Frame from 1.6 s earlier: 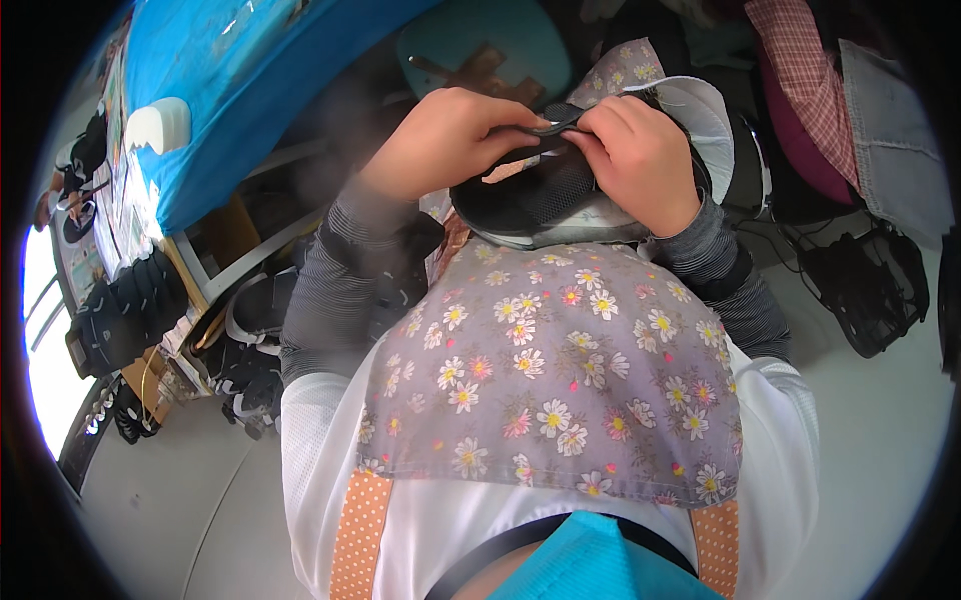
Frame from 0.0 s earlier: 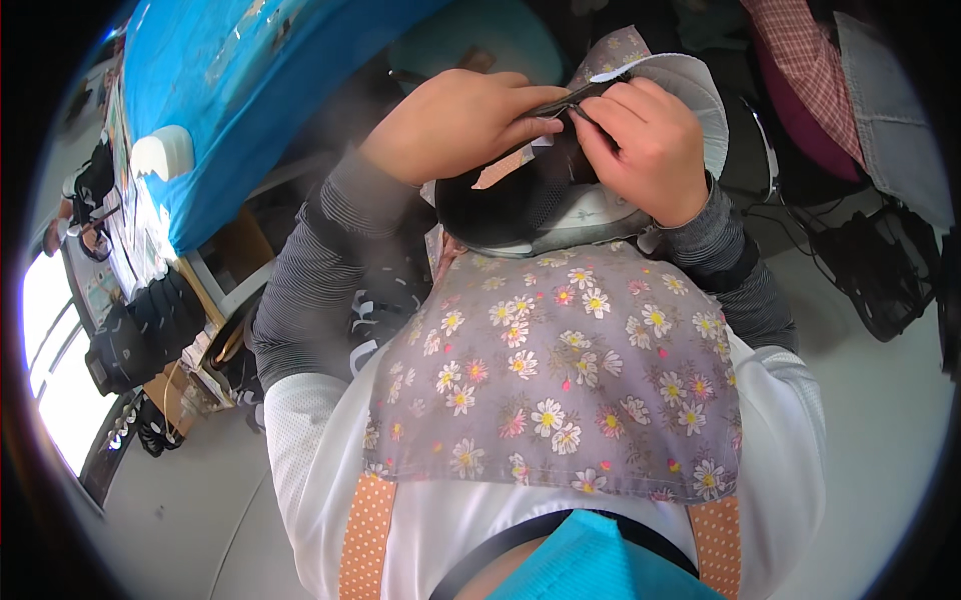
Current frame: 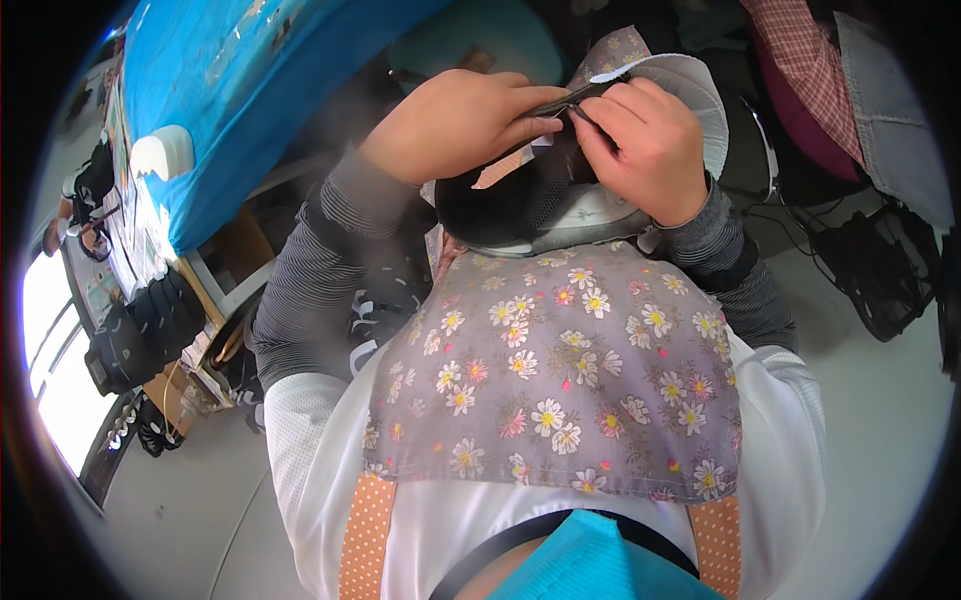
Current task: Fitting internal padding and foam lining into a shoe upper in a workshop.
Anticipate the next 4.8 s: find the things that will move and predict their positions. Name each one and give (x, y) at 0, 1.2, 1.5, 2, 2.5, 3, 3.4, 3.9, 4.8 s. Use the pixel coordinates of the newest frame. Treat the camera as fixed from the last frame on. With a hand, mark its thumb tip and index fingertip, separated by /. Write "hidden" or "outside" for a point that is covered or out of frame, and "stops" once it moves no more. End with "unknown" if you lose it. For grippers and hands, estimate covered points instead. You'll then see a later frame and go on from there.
black shoe upper with white toe edging: (571, 168) (563, 151) (560, 148) (532, 152) (389, 33) (284, 241) (379, 250) (377, 227) (381, 217)
left hand: (545, 125)/(560, 90) (546, 112)/(545, 82) (547, 115)/(532, 94) (513, 105)/(500, 95) (292, 77)/(261, 45) (298, 279)/(267, 248) (393, 213)/(377, 212) (424, 201)/(412, 209) (410, 178)/(395, 185)
right hand: (587, 116)/(596, 117) (599, 108)/(620, 97) (590, 81)/(615, 81) (542, 80)/(591, 70) (570, 71)/outside (369, 130)/(313, 87) (428, 186)/(403, 176) (443, 159)/(428, 159) (440, 166)/(409, 156)

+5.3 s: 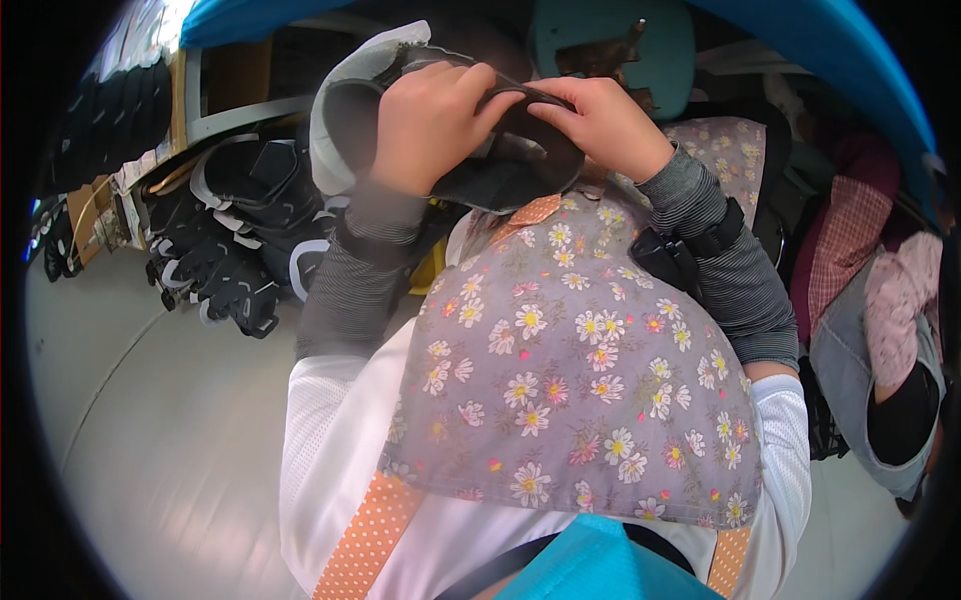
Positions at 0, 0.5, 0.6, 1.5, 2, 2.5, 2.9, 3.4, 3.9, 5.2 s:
black shoe upper with white toe edging: (458, 126) (463, 132) (462, 134) (461, 123) (451, 125) (453, 122) (452, 121) (454, 124) (446, 125) outside
left hand: (512, 95)/(483, 87) (506, 99)/(491, 90) (505, 97)/(488, 89) (501, 76)/(482, 72) (472, 79)/(455, 69) (478, 71)/(456, 64) (421, 65)/(398, 60) (399, 61)/(376, 54) (387, 84)/(354, 72) outside
right hand: (537, 107)/(528, 87) (531, 104)/(527, 90) (532, 98)/(530, 93) (529, 91)/(520, 75) (510, 82)/(493, 56) (487, 80)/(489, 62) (482, 65)/(478, 52) (480, 69)/(481, 62) (465, 78)/(485, 70) outside

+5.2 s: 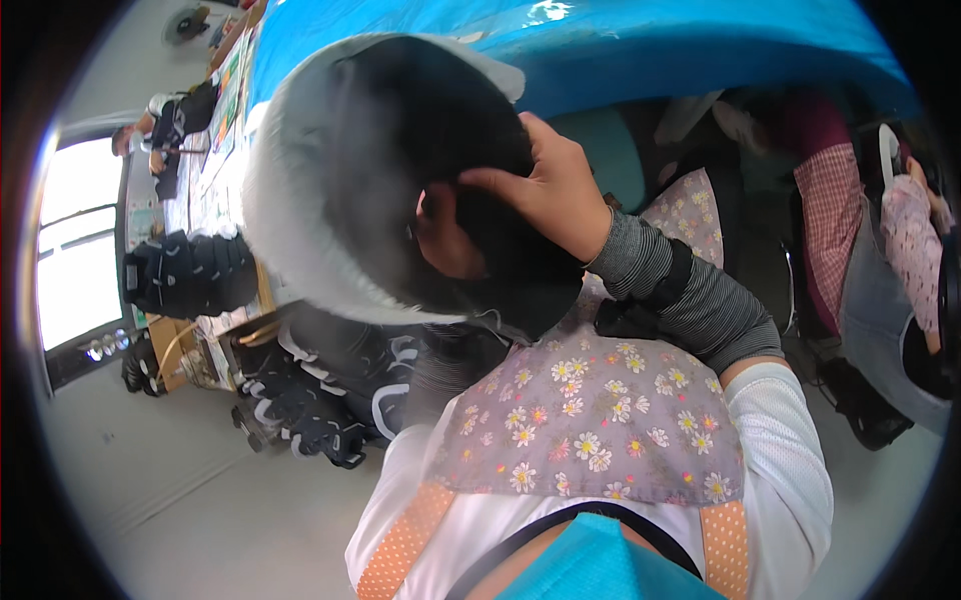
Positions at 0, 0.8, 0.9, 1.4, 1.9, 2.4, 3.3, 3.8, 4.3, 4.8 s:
black shoe upper with white toe edging: (405, 180) (374, 227) (388, 232) (391, 322) (637, 219) (689, 265) (702, 279) (693, 270) (729, 267) (682, 296)
left hand: (430, 180)/(440, 163) (444, 176)/(431, 148) (481, 177)/(457, 144) (487, 187)/(495, 171) (555, 159)/(550, 133) (616, 218)/(588, 216) (645, 256)/(602, 246) (638, 288)/(592, 276) (648, 237)/(610, 220) (612, 285)/(572, 258)
right hand: (468, 164)/(495, 140) (488, 178)/(500, 167) (503, 167)/(517, 156) (504, 169)/(521, 146) (570, 132)/(548, 96) (672, 166)/(646, 131) (659, 173)/(646, 146) (645, 192)/(626, 181) (703, 178)/(679, 167) (794, 245)/(748, 205)

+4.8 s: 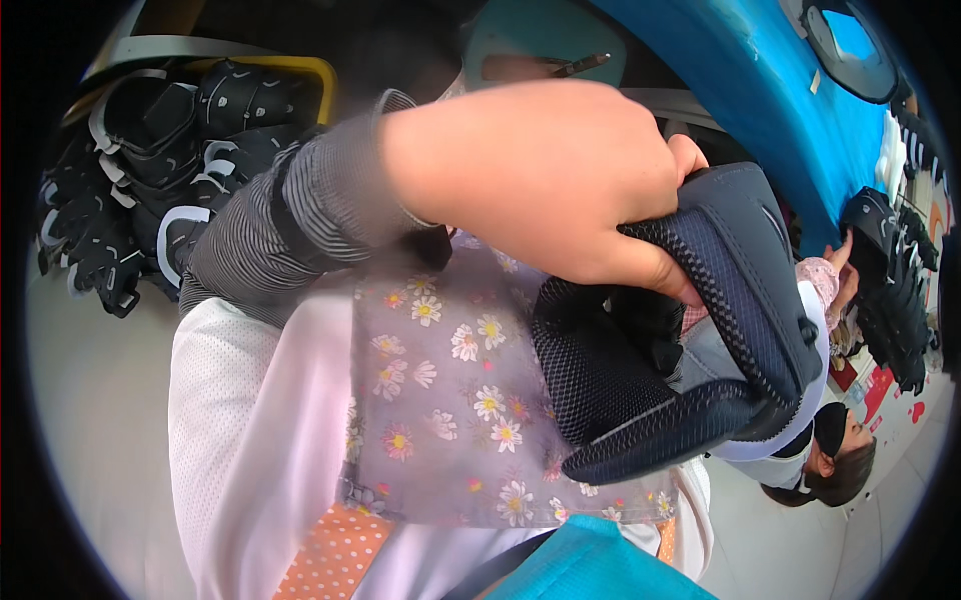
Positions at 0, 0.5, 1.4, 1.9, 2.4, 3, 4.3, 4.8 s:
black shoe upper with white toe edging: (698, 330) (676, 320) (704, 253) (721, 226) (498, 54) (381, 30) (455, 224) (437, 218)
left hand: (655, 279)/(612, 204) (569, 202)/(541, 175) (636, 232)/(596, 193) (672, 128)/(650, 117) (474, 10)/(501, 18) outside (473, 108)/(567, 74) (511, 108)/(555, 91)
right hand: (784, 354)/(772, 296) (740, 231)/(767, 168) (678, 182)/(648, 173) (716, 189)/(698, 181) (601, 116)/(613, 147) (623, 112)/(633, 108) (609, 138)/(625, 142) (566, 162)/(564, 144)

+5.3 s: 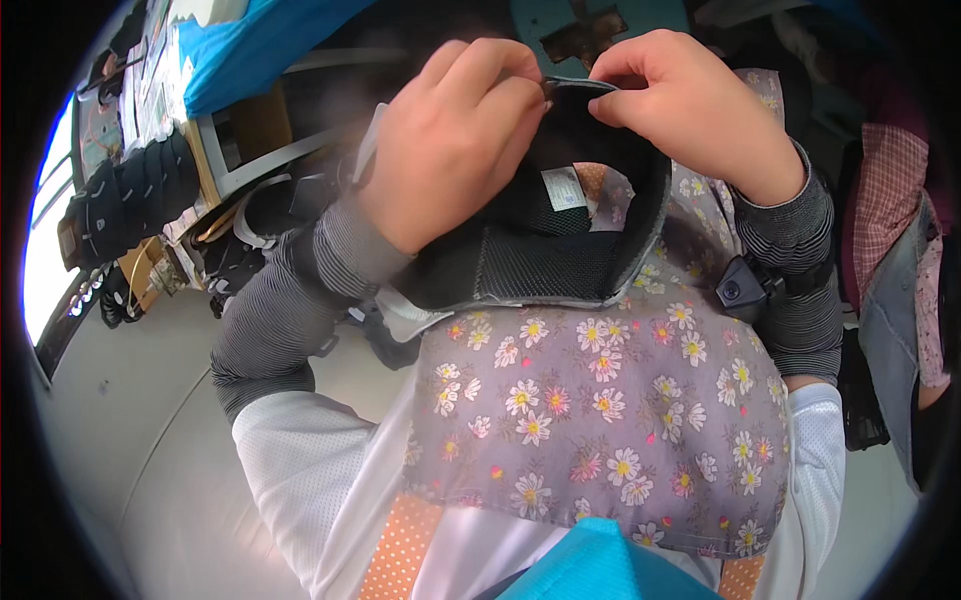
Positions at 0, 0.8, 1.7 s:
black shoe upper with white toe edging: (518, 217) (523, 218) (543, 217)
left hand: (535, 101)/(537, 94) (549, 127)/(556, 112) (555, 130)/(529, 112)
right hand: (600, 102)/(603, 96) (605, 106)/(569, 80) (608, 124)/(592, 121)

